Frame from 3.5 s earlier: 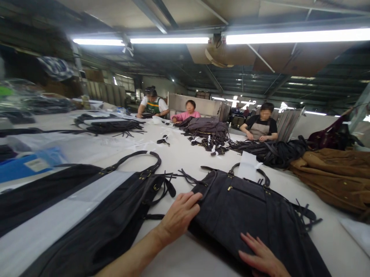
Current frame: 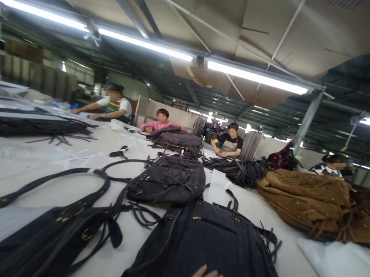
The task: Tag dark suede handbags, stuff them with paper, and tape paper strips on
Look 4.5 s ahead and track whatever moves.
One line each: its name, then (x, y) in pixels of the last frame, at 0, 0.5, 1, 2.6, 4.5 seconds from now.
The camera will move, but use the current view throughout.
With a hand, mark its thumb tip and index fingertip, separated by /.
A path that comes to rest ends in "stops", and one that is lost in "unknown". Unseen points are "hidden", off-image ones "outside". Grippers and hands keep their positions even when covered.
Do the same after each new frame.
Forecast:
white paper strip: (218, 189) (217, 191) (210, 237) outside (219, 276)

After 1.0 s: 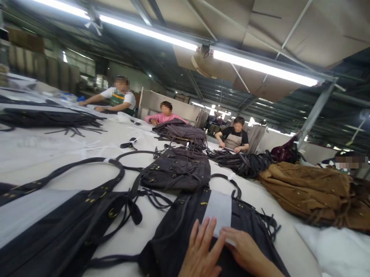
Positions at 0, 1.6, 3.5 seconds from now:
white paper strip: (219, 217) (224, 264) (224, 245)
left hand: (211, 260)/(225, 235) outside outside

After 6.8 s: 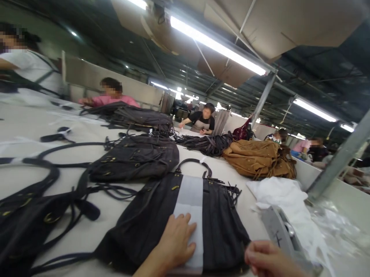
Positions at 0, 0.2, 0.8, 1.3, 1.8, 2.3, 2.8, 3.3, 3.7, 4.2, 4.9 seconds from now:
white paper strip: (188, 212) (189, 213) (189, 210) (188, 208) (188, 209) (187, 210) (192, 207) (194, 205) (196, 206) (187, 217) (186, 212)
piece of clear tape: (235, 230) (203, 214) (199, 211) (198, 208) (199, 206) (198, 208) (202, 204) (202, 204) (202, 204) hidden hidden
piece of clear tape: hidden hidden hidden hidden hidden hidden hidden hidden (326, 276) (236, 241) (175, 210)
left hand: (194, 247)/(197, 229) (196, 252)/(198, 230) (198, 250)/(201, 229) (198, 248)/(203, 227) (198, 248)/(202, 227) (197, 248)/(202, 227) (194, 232)/(201, 222) (194, 228)/(199, 222) (197, 227)/(200, 223) (193, 250)/(192, 232) (195, 257)/(190, 239)

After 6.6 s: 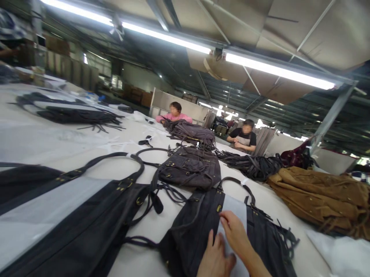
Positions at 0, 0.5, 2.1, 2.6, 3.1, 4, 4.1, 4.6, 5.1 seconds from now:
dark suede handbag: (228, 239) (234, 246) (240, 249) (244, 259) (243, 245) (247, 238) (249, 235) (250, 225) (247, 225)
piece of clear tape: (222, 225) (233, 223) stops
left hand: outside/(235, 259) (176, 213)/(182, 214) (208, 201)/(208, 205) (208, 204)/(206, 192) (219, 226)/(224, 212) (213, 227)/(219, 227) (222, 227)/(224, 228) (299, 260)/(308, 271) (304, 265)/(313, 259)
right hand: (222, 218)/(218, 217) (193, 223)/(193, 219) unknown

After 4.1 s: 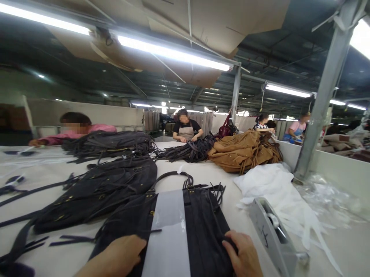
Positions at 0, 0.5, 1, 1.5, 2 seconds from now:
dark suede handbag: (165, 239) (166, 229) (165, 230) stops
left hand: (138, 252)/(144, 249) (213, 225)/(220, 228) (215, 227)/(219, 217) (218, 226)/(220, 223) (222, 235)/(225, 226)
right hand: (226, 243)/(224, 240) (239, 221)/(233, 228) (227, 226)/(222, 226) (233, 250)/(226, 246) (236, 259)/(232, 248)

